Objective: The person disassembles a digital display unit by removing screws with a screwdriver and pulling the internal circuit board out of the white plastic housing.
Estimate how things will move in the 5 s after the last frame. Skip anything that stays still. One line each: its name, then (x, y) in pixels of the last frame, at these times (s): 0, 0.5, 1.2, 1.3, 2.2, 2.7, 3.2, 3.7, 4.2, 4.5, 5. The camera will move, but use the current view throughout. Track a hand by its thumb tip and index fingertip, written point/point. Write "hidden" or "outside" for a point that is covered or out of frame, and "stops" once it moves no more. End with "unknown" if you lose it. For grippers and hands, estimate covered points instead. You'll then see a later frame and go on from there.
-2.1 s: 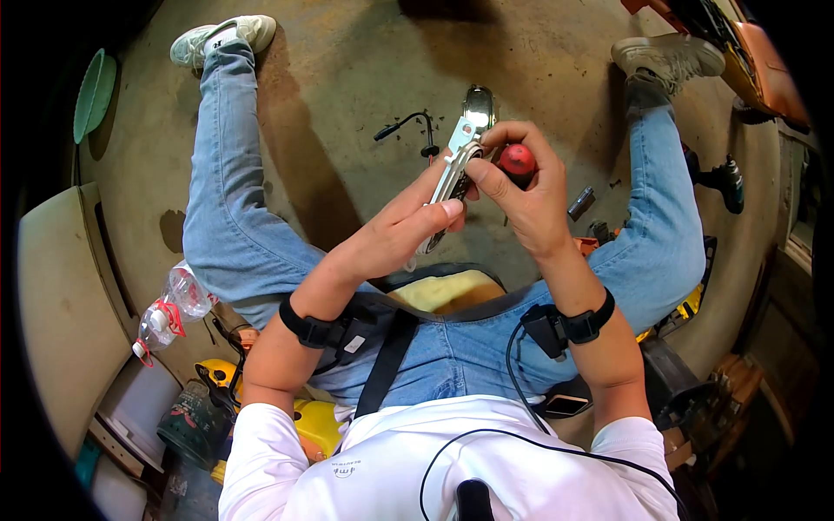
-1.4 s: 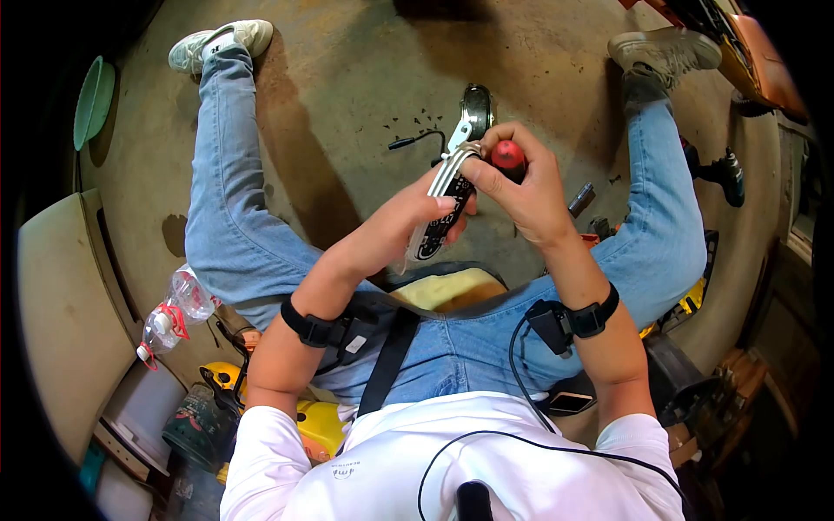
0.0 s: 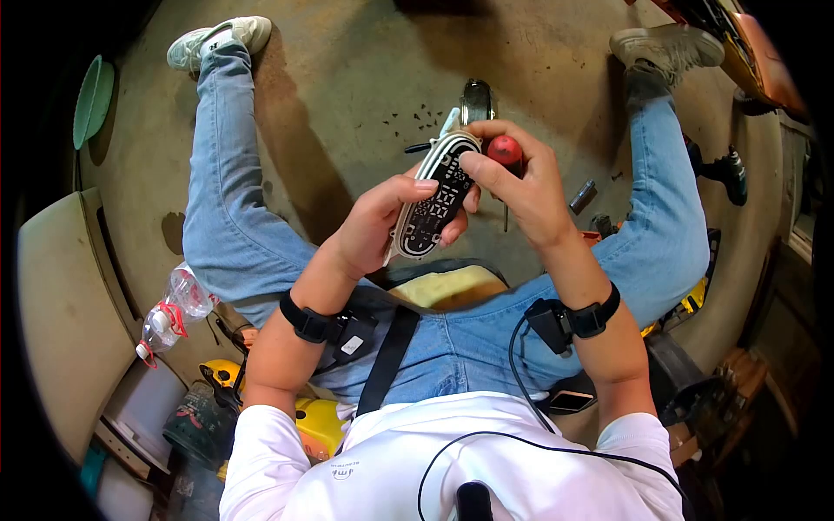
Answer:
white plastic display housing: (422, 184) (430, 192) (423, 189) (421, 183) (436, 147) (440, 139) (432, 138) (433, 136) (427, 129) (418, 122) (452, 126)
oval display circuit board: (437, 197) (445, 202) (437, 199) (437, 193) (451, 145) (455, 139) (454, 140) (458, 140) (471, 136) (482, 128) (496, 128)
red and black screwdriver: (504, 158) (512, 157) (516, 156) (517, 155) (497, 164) (503, 160) (500, 170) (508, 172) (514, 174) (523, 169) (520, 156)
left hand: (434, 177)/(478, 162) (446, 186)/(483, 169) (422, 169)/(475, 171) (425, 169)/(475, 169) (455, 170)/(421, 96) (453, 170)/(399, 99) (436, 167)/(405, 106) (437, 168)/(412, 100) (420, 164)/(399, 103) (408, 158)/(396, 96) (451, 193)/(416, 95)
right hand: (466, 150)/(466, 140) (465, 151)/(470, 150) (473, 149)/(468, 143) (470, 145)/(474, 130) (455, 167)/(466, 130) (457, 161)/(474, 118) (454, 168)/(476, 120) (456, 167)/(479, 122) (461, 168)/(480, 123) (476, 159)/(490, 116) (476, 146)/(488, 111)

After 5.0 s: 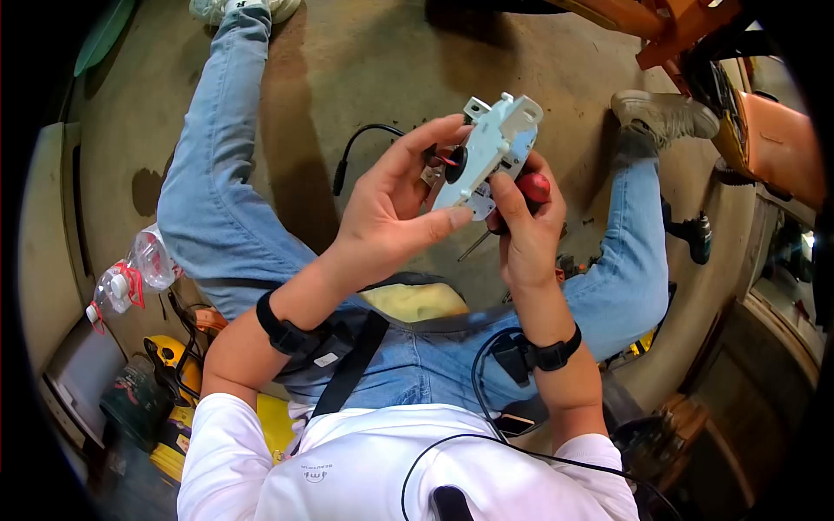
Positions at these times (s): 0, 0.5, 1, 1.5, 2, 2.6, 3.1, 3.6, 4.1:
white plastic display housing: (483, 154) (498, 169) (469, 157) (459, 146) (473, 158) (462, 152) (460, 145) (465, 152) (469, 154)
red and black screwdriver: (528, 193) (530, 199) (538, 198) (533, 193) (547, 201) (545, 199) (552, 196) (549, 205) (552, 206)
left hand: (468, 216)/(456, 115) (484, 232)/(471, 129) (466, 208)/(450, 108) (461, 191)/(453, 113) (472, 216)/(465, 127) (462, 191)/(458, 116) (446, 171)/(450, 109) (433, 167)/(447, 116) (447, 176)/(458, 125)
right hand: (493, 176)/(506, 145) (484, 177)/(509, 155) (496, 171)/(513, 157) (499, 174)/(505, 154) (515, 180)/(518, 158) (519, 186)/(513, 144) (515, 199)/(530, 136) (497, 193)/(541, 149) (494, 195)/(542, 149)

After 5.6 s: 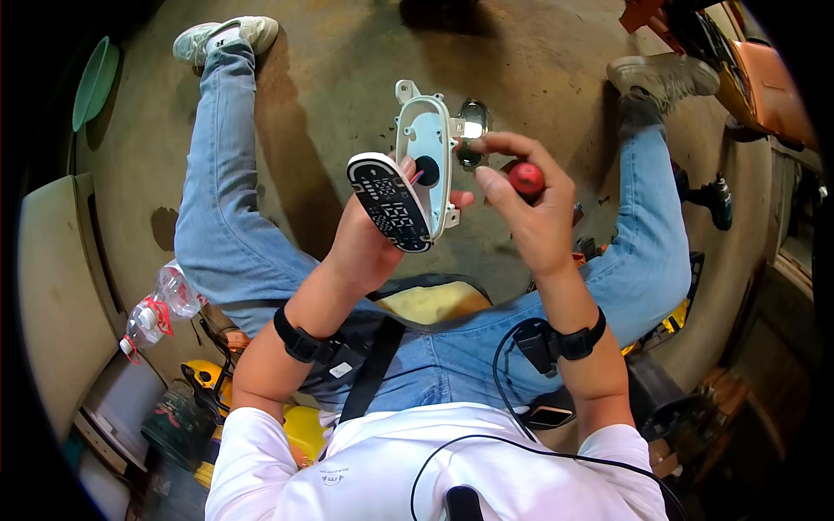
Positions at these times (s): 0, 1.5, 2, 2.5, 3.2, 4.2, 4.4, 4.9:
white plastic display housing: (426, 156) (435, 154) (436, 172) (434, 174) (459, 204) outside outside hidden
oval display circuit board: (390, 202) (420, 189) (430, 182) (433, 184) (458, 214) outside outside hidden
red and black screwdriver: (525, 182) (504, 181) (496, 179) (520, 178) (546, 197) hidden hidden hidden
left hand: (407, 154)/(436, 135) (416, 172)/(442, 155) (432, 186)/(446, 156) (440, 184)/(448, 158) (464, 217)/(475, 181) outside unknown
right hand: (484, 172)/(488, 141) (469, 173)/(476, 157) (465, 172)/(471, 159) (491, 156)/(486, 132) (500, 179)/(501, 144) unknown

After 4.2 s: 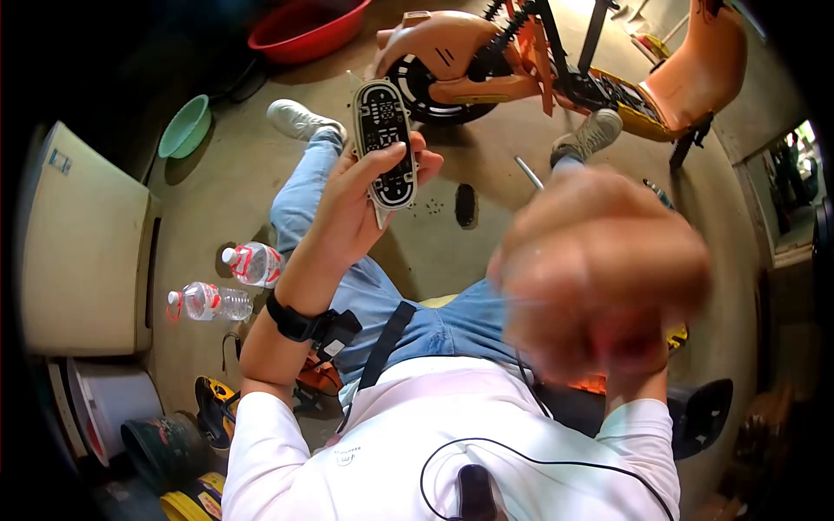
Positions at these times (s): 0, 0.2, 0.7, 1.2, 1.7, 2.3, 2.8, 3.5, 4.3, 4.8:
white plastic display housing: (382, 148) (371, 141) (345, 51) (354, 72) (348, 87) (337, 67) (337, 65) (352, 92) (351, 96) (348, 88)
oval display circuit board: (386, 145) (375, 139) (350, 34) (358, 58) (352, 77) (341, 62) (346, 66) (361, 94) (360, 98) (359, 91)
red and black screwdriver: (625, 341) (608, 207) (538, 94) (465, 141) (425, 172) (426, 178) (433, 140) (482, 95) (474, 100) (472, 104)
small dark screw: hidden hidden hidden hidden hidden hidden (389, 149) (392, 96) (384, 89) (385, 93)
left hand: (396, 140)/(409, 130) (383, 125)/(409, 123) outside (357, 16)/(368, 13) (351, 42)/(361, 40) (349, 44)/(356, 50) (353, 53)/(359, 63) (377, 72)/(368, 76) (381, 84)/(363, 80) (382, 90)/(361, 73)
right hand: (512, 325)/(556, 292) (524, 190)/(533, 131) (509, 72)/(507, 53) (441, 121)/(459, 117) (415, 171)/(424, 163) (417, 178)/(424, 171) (434, 137)/(437, 132) (520, 77)/(509, 81) (512, 83)/(501, 88) (505, 90)/(500, 89)

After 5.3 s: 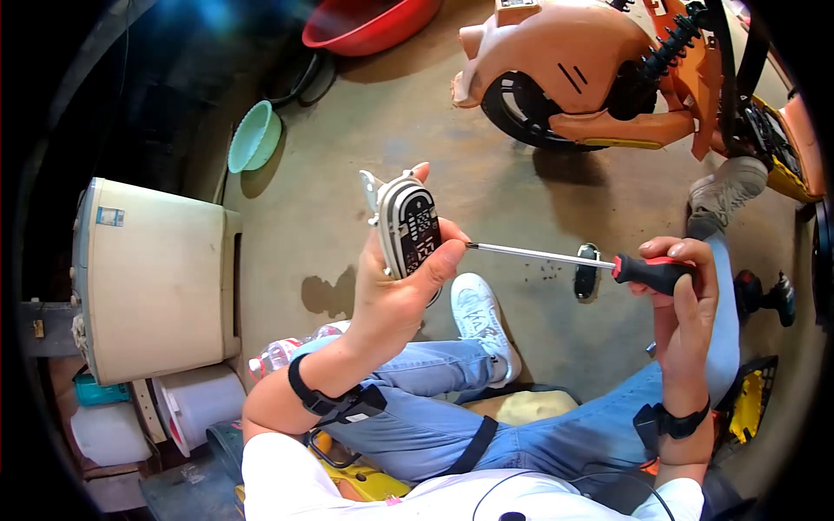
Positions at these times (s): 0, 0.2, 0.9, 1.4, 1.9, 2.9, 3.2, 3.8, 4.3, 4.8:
white plastic display housing: (395, 234) (393, 230) (440, 244) (447, 246) (451, 246) (446, 241) (442, 231) (447, 229) (440, 234) (437, 224)
oval display circuit board: (418, 238) (416, 233) (444, 248) (450, 250) (459, 251) (464, 244) (457, 233) (460, 234) (454, 243) (451, 239)
red and black screwdriver: (623, 268) (620, 268) (654, 244) (643, 252) (632, 260) (620, 269) (607, 279) (605, 270) stops
small dark screw: (468, 245) (465, 243) (494, 190) (480, 212) (465, 221) (469, 226) (464, 228) hidden hidden hidden
left hand: (463, 245)/(415, 171) (460, 244)/(414, 172) (474, 241)/(459, 222) (474, 241)/(468, 228) (469, 241)/(471, 217) (475, 249)/(471, 221) (469, 244)/(461, 217) (467, 254)/(452, 215) stops
right hand: (684, 276)/(673, 245) (672, 280)/(668, 244) (707, 253)/(693, 227) (699, 260)/(686, 232) (691, 278)/(681, 240) (672, 302)/(677, 261) (658, 332)/(666, 274) (661, 290)/(654, 249) (636, 283)/(644, 245) (627, 286)/(640, 248)

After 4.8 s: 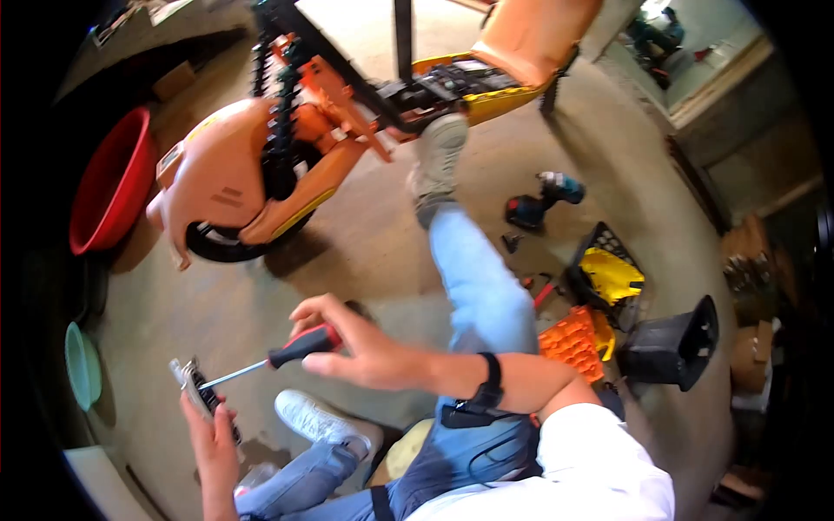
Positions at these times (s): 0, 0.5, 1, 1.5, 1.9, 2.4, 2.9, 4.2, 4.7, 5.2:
white plastic display housing: (193, 392) (198, 395) (203, 385) (207, 390) (207, 391) (209, 393) (209, 393) (213, 397) stops
oval display circuit board: (208, 396) (213, 399) (214, 387) (215, 388) (215, 390) (217, 393) (217, 393) (223, 397) stops
left hand: (219, 405)/(197, 378) (228, 411)/(204, 381) (228, 406)/(204, 375) (227, 404)/(202, 376) (226, 404)/(204, 379) (228, 405)/(207, 379) (227, 405)/(208, 379) (231, 406)/(212, 380) stops
right hand: (308, 355)/(301, 318) (308, 364)/(301, 316) (311, 353)/(303, 315) (318, 341)/(315, 314) (314, 337)/(312, 314) (300, 338)/(301, 311) (305, 355)/(298, 315) (297, 350)/(294, 317) (315, 353)/(304, 313) (321, 340)/(317, 314)

